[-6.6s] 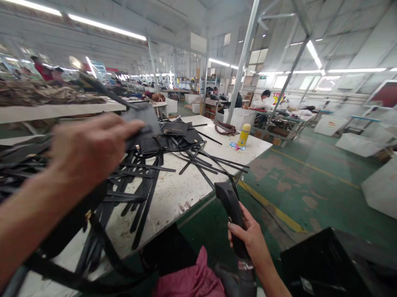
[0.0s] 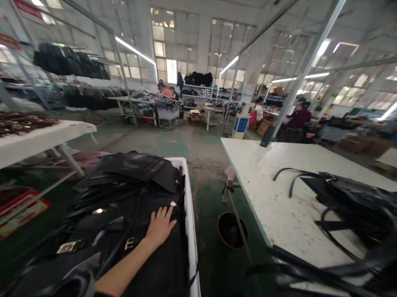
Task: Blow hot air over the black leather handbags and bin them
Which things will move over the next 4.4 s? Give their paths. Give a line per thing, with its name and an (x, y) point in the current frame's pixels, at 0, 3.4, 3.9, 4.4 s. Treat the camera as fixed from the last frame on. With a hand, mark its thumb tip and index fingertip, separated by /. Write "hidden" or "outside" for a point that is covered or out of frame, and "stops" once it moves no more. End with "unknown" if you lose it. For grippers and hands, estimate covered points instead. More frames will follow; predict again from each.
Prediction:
black leather handbag with gold zipper: hidden (192, 185) outside hidden
left hand: (172, 221)/(171, 209) (186, 166)/(182, 156) unknown

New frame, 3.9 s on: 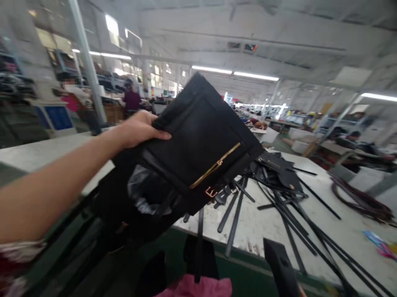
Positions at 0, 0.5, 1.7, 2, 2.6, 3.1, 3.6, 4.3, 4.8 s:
black hot air nozzle with hose: hidden (293, 279) (248, 221) (237, 202) (273, 242) (258, 201) (242, 179) (236, 179) (217, 196)
black leather handbag with gold zipper: (131, 222) (213, 193) (210, 194) (206, 196) (197, 198) (198, 199) (198, 198) (195, 202) (192, 206)

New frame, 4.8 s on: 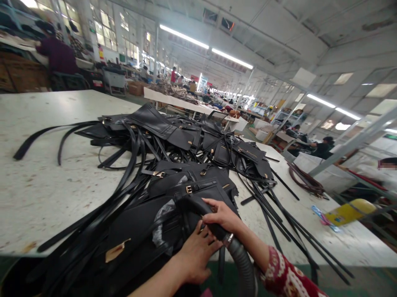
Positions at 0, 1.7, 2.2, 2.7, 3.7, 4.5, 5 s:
black hot air nozzle with hose: (205, 212) (192, 214) (203, 212) (217, 210) (251, 284) (225, 233) (242, 275)
black leather handbag with gold zipper: (167, 227) (189, 203) hidden hidden (199, 209) stops
left hand: (212, 279)/(226, 244) (166, 197)/(166, 199) unknown
right hand: (203, 222)/(197, 203) (192, 235)/(190, 209) unknown

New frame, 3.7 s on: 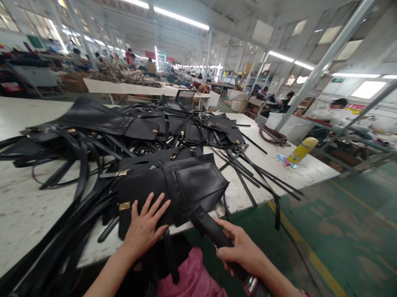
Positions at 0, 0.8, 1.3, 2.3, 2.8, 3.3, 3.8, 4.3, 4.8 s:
black hot air nozzle with hose: (216, 235) (191, 206) (207, 232) (210, 228) (210, 228) (212, 234) (233, 216) (257, 220) (246, 202)
black leather handbag with gold zipper: (169, 193) (165, 191) (167, 192) (174, 188) (173, 187) (173, 191) (163, 200) (165, 206) (166, 202)
left hand: (164, 221)/(170, 202) (166, 224)/(169, 203) (165, 223)/(175, 206) (186, 208)/(187, 214) (186, 206)/(189, 210) (180, 215)/(183, 213) (171, 227)/(180, 217) (227, 214)/(233, 207) (223, 214)/(229, 214)
right hand: (220, 253)/(213, 219) (189, 215)/(189, 193) (211, 253)/(204, 219) (216, 257)/(210, 219) (216, 258)/(211, 219) (225, 254)/(212, 222) (231, 232)/(232, 206) (256, 229)/(255, 208) (246, 207)/(240, 192)

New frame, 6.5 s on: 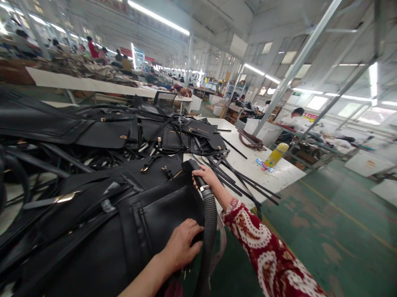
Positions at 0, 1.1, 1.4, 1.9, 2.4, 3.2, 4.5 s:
black hot air nozzle with hose: (198, 176) (203, 191) (206, 207) (192, 200) (167, 252) (180, 263) (148, 278)
black leather handbag with gold zipper: (127, 238) (143, 238) (137, 242) (124, 264) (128, 281) (134, 287) (130, 291)
left hand: (197, 244)/(205, 236) (180, 181)/(185, 180) (180, 182)/(185, 181) (108, 218)/(108, 208) (118, 246)/(116, 239) (125, 247)/(124, 250) (124, 265)/(125, 255)
right hand: (194, 173)/(195, 168) (202, 189)/(202, 182) (204, 203)/(204, 193) (185, 206)/(192, 185) (164, 272)/(159, 235) (185, 287)/(176, 242) outside/(147, 244)

